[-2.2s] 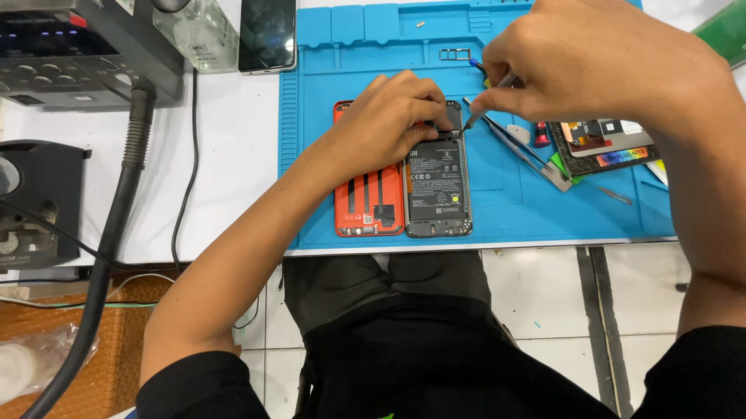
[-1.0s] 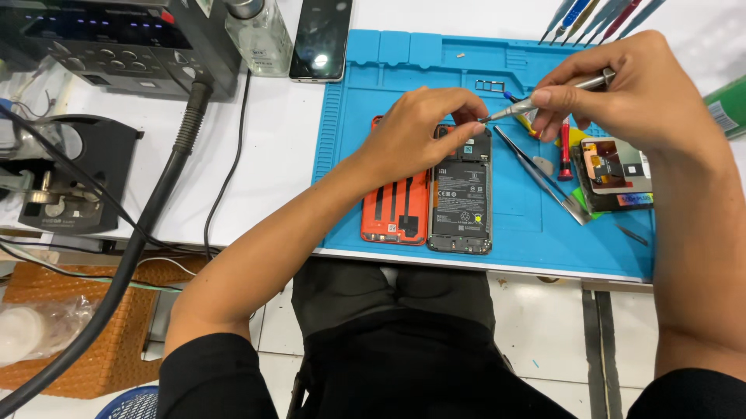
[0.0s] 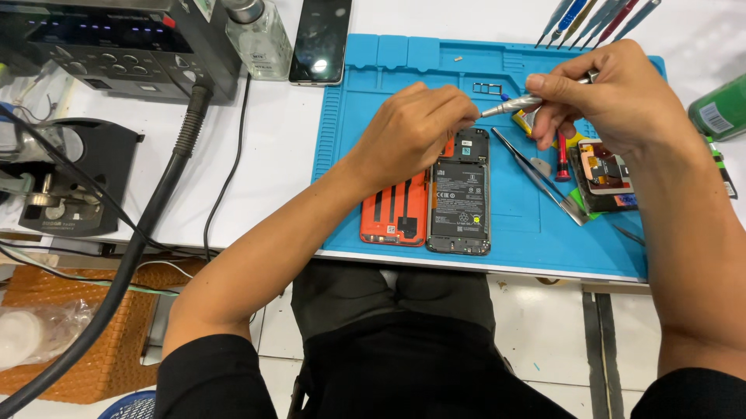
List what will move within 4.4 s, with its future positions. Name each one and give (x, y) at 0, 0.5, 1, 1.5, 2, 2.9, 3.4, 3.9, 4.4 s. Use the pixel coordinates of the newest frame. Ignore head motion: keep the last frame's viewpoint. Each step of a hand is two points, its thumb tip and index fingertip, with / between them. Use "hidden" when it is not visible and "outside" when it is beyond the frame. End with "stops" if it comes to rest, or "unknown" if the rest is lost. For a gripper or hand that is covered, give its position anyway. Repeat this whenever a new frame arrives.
silver precision screwdriver: (534, 98) (535, 96) (539, 95) (525, 98) (521, 106) (545, 76) (555, 60) (548, 105) (534, 107)
left hand: (451, 110)/(465, 125) (466, 110)/(464, 116) (472, 116)/(472, 117) (463, 113)/(451, 118) (467, 108)/(454, 127) (459, 92)/(454, 97) (464, 108)/(462, 64) (455, 145)/(475, 145) (458, 146)/(474, 143)
right hand: (522, 82)/(533, 111) (527, 81)/(541, 110) (535, 75)/(544, 104) (518, 82)/(529, 114) (513, 91)/(520, 121) (546, 58)/(546, 87) (556, 63)/(556, 57) (546, 104)/(546, 105) (535, 111)/(530, 115)

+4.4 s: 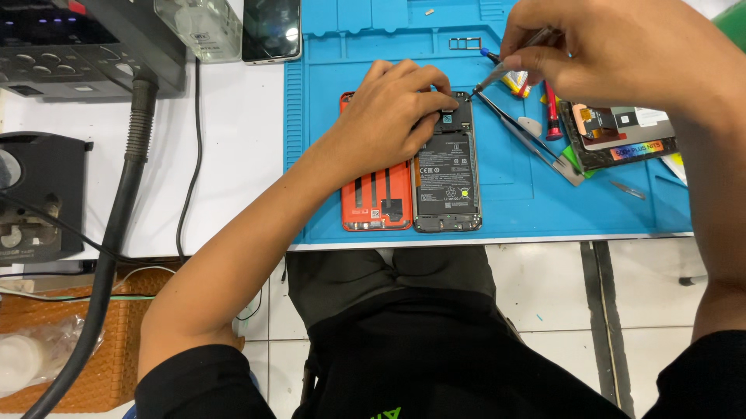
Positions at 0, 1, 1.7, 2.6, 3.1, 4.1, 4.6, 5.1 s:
silver precision screwdriver: (516, 58) (494, 72) (493, 69) (504, 55) (529, 47) (506, 48) (511, 39) (535, 15)
left hand: (436, 113)/(454, 107) (434, 113)/(454, 107) (431, 113)/(453, 109) (434, 113)/(452, 108) (452, 94)/(450, 79) (433, 68)/(433, 75) (426, 49)/(431, 58) (413, 37)/(420, 53)
right hand: (517, 64)/(513, 68) (479, 60)/(545, 64) (485, 71)/(555, 73) (498, 76)/(514, 65) (509, 72)/(513, 54) (485, 67)/(495, 46) (492, 55)/(504, 33) (514, 36)/(533, 8)

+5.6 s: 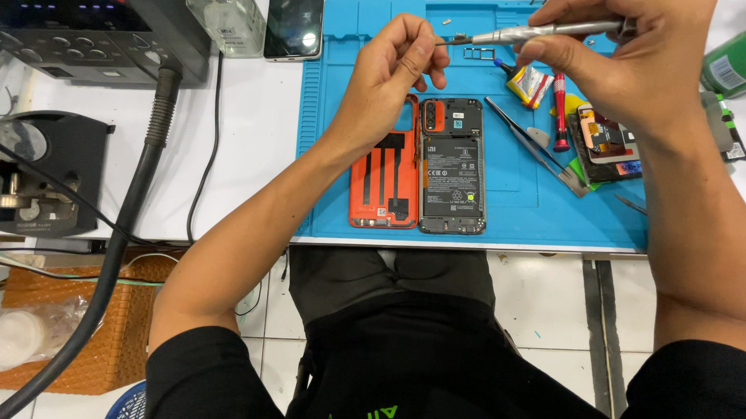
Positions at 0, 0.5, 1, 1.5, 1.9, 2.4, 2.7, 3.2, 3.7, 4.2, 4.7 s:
silver precision screwdriver: (539, 31) (543, 10) (466, 98) (457, 96) (454, 95) (453, 91) (449, 98) (448, 94) (456, 91) (451, 90) (465, 90)
left hand: (428, 42)/(434, 58) (404, 18)/(435, 16) (440, 114)/(435, 105) stops
right hand: (521, 53)/(543, 22) (560, 19)/(565, 18) (465, 104)/(464, 98) (456, 101)/(454, 96) (429, 120)/(466, 93) (455, 98)/(458, 85) (448, 120)/(441, 84) (428, 106)/(462, 93) (439, 104)/(468, 89) (443, 102)/(459, 85) (452, 112)/(468, 96)

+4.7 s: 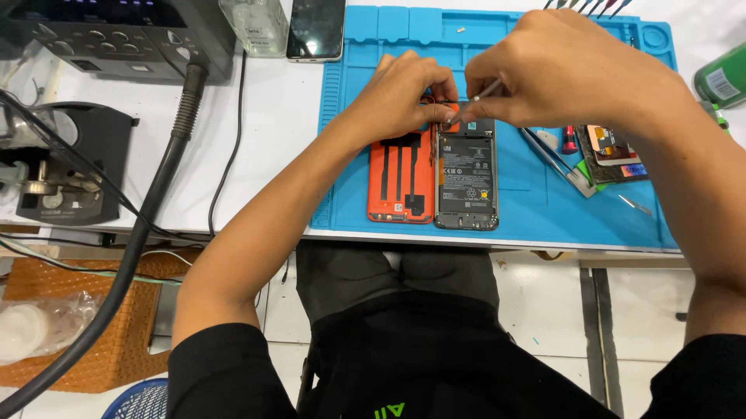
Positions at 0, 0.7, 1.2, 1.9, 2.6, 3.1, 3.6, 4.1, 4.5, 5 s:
silver precision screwdriver: (485, 93) (551, 60) (548, 54) (558, 42) (570, 52) (524, 98) (515, 95) (501, 98) stops
left hand: (456, 115)/(450, 110) (480, 92)/(482, 86) (476, 71)/(468, 81) (468, 68)/(465, 66) (461, 76)/(460, 76) (466, 120)/(463, 109) stops
right hand: (471, 113)/(487, 99) (540, 75)/(541, 54) (536, 70)/(541, 49) (540, 58)/(551, 37) (564, 60)/(572, 51) (521, 109)/(520, 100) (512, 106)/(505, 100) (495, 123)/(490, 84) (497, 107)/(505, 92) (488, 109)/(546, 99)

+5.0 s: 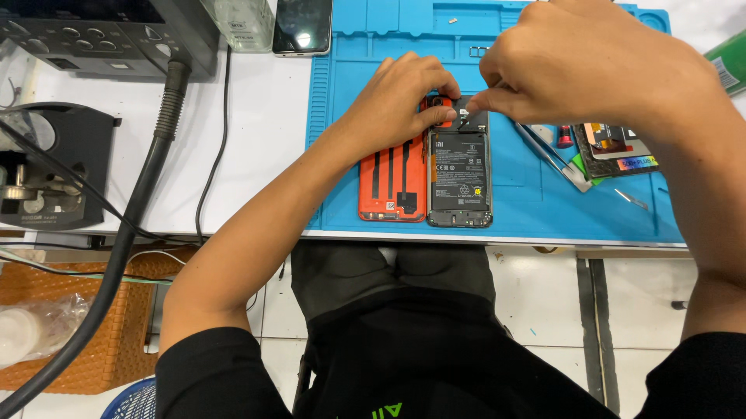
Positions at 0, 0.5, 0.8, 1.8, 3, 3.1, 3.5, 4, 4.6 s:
silver precision screwdriver: (492, 90) (493, 95) (496, 89) (547, 53) (536, 38) (536, 35) (545, 25) (549, 25) (551, 33)
left hand: (457, 114)/(454, 105) (457, 115)/(454, 103) (458, 113)/(454, 104) (471, 89)/(479, 83) (458, 50)/(459, 60) (459, 50)/(458, 55) (452, 46)/(451, 49) (454, 47)/(449, 55) (454, 48)/(454, 54)
right hand: (480, 103)/(540, 92) (477, 127)/(492, 87) (479, 111)/(513, 93) (538, 75)/(529, 57) (523, 56)/(522, 33) (521, 53)/(522, 32) (533, 41)/(536, 22) (534, 36)/(542, 18) (536, 43)/(549, 22)

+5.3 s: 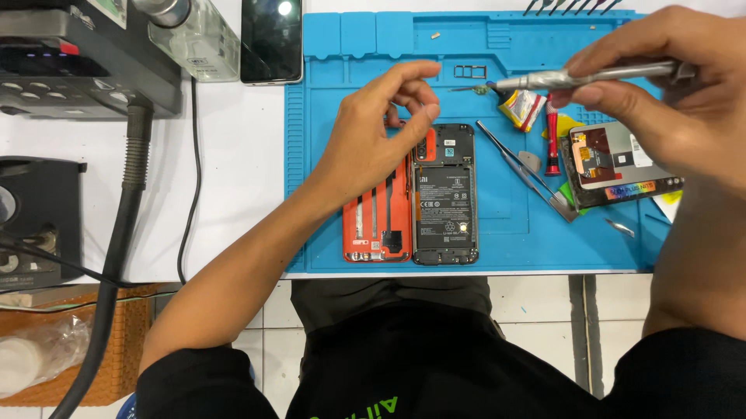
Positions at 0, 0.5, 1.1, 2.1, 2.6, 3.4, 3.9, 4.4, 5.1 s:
silver precision screwdriver: (571, 77) (524, 109) (499, 102) (468, 108) (471, 104) (462, 114) (468, 110) (511, 93) (524, 105)
left hand: (432, 108)/(440, 75) (441, 158)/(447, 138) (439, 159)/(430, 129) (439, 160)/(420, 130) (438, 161)/(419, 130) (440, 162)/(416, 135) (438, 160)/(419, 132) (443, 143)/(441, 121) (443, 124)/(440, 131)
right hand: (575, 89)/(579, 56) (536, 119)/(515, 112) (503, 115)/(491, 109) (480, 104)/(481, 108) (487, 108)/(468, 89) (450, 134)/(500, 112) (471, 113)/(480, 105) (500, 113)/(497, 94) (515, 119)/(514, 95)

